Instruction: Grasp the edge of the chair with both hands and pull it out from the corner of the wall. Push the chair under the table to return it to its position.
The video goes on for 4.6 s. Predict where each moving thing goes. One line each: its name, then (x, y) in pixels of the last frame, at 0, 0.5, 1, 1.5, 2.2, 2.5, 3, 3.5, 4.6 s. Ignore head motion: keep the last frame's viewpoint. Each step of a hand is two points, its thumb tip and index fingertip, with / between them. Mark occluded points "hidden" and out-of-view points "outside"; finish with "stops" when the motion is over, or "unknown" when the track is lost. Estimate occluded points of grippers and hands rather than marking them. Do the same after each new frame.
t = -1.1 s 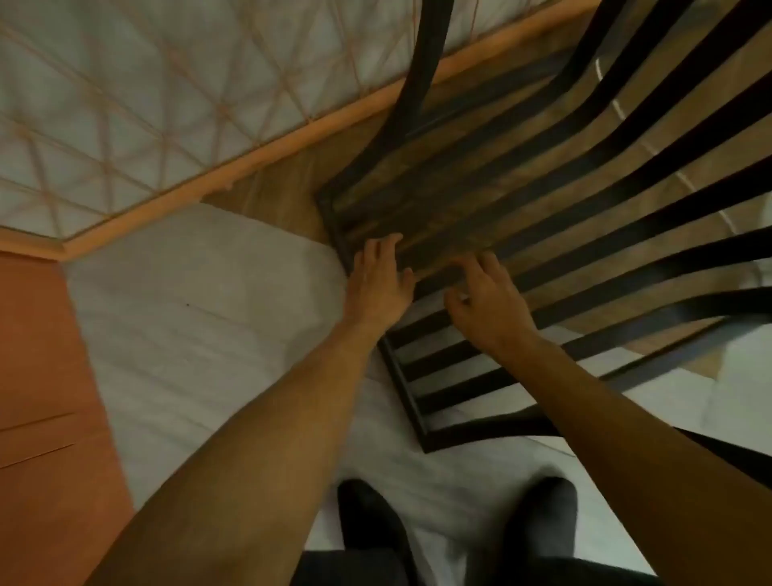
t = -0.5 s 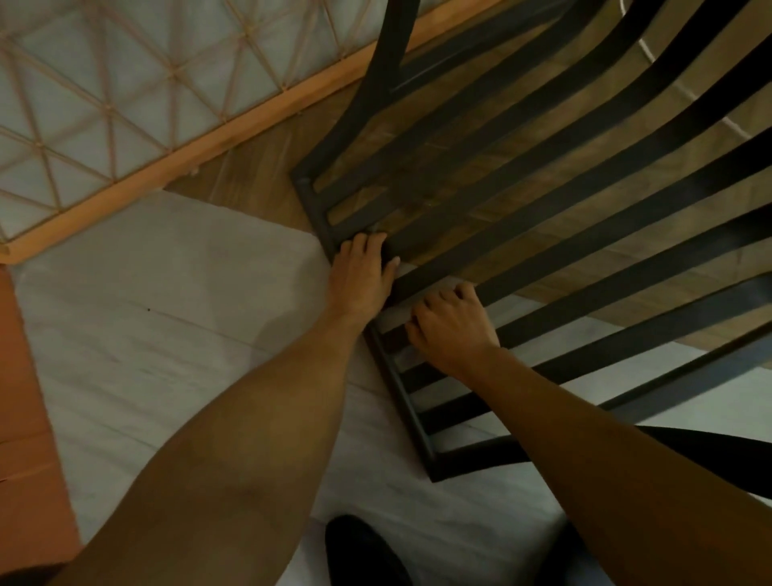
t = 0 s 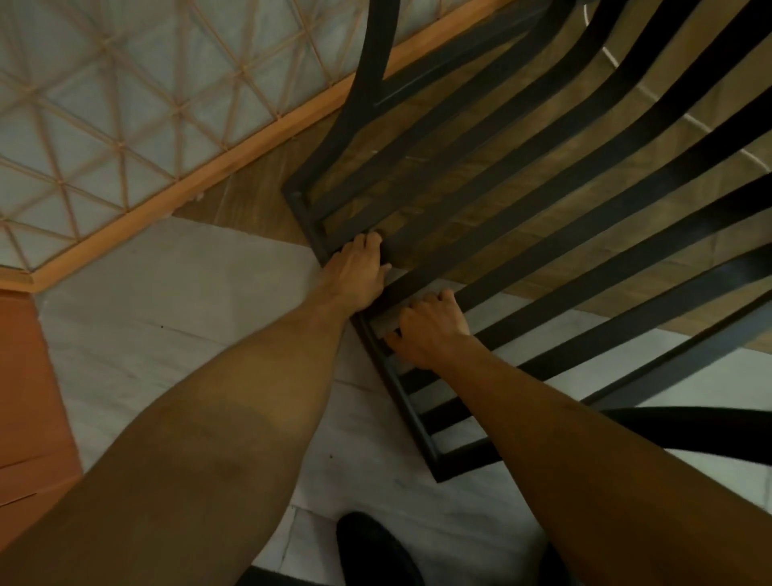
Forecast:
dark slatted armchair: (597, 181) (734, 108) hidden hidden hidden hidden hidden hidden hidden
left hand: (388, 264)/(373, 243) (394, 239)/(372, 209) outside unknown
right hand: (387, 328)/(411, 328) (368, 372)/(411, 322) (512, 334)/(519, 205) unknown

